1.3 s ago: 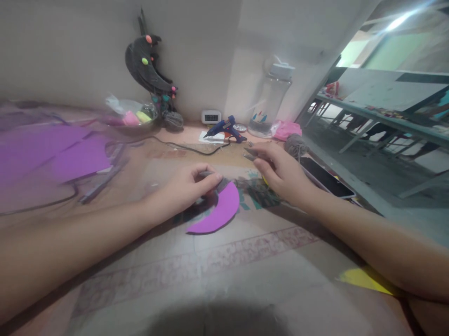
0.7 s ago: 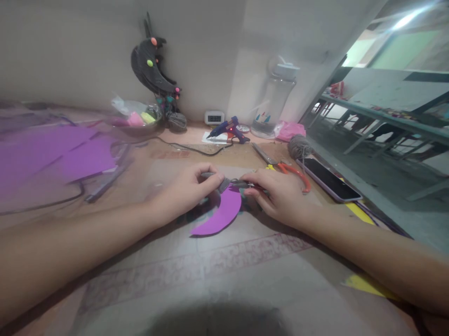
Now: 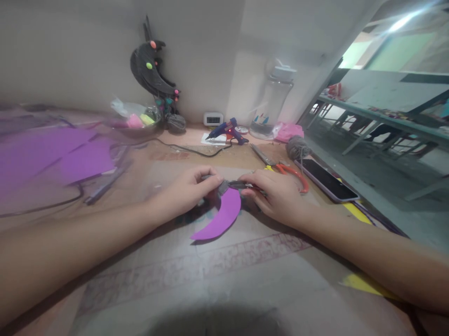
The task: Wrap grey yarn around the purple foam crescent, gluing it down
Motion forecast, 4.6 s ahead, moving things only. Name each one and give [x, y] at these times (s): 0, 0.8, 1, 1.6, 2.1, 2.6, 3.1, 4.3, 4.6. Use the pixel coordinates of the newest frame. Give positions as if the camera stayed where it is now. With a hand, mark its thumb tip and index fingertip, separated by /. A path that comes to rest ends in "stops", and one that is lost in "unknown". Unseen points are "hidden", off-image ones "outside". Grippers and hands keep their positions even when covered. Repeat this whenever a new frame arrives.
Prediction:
purple foam crescent with grey yarn: [226, 214] [228, 214] [230, 212] [228, 192] [241, 187] [242, 160] [237, 153] [245, 170] [246, 173]
small metal thread snips: [239, 185] [242, 183] [255, 160] [240, 177] [236, 174] [253, 186] [228, 165] stops
yellow-handled scissors: [268, 168] [268, 168] [268, 168] [268, 168] [268, 168] [268, 168] [268, 168] [280, 183] [276, 182]
left hand: [225, 177]/[216, 190] [227, 177]/[217, 190] [227, 177]/[218, 190] [221, 176]/[225, 174] [228, 176]/[224, 170] [218, 165]/[211, 177] [211, 157]/[207, 172] [219, 170]/[212, 183] [221, 172]/[212, 184]
right hand: [243, 190]/[241, 183] [245, 190]/[242, 181] [257, 168]/[253, 162] [246, 186]/[239, 166] [253, 193]/[248, 199] [244, 193]/[247, 180] [249, 206]/[240, 207] [270, 170]/[266, 173] [255, 156]/[252, 148]

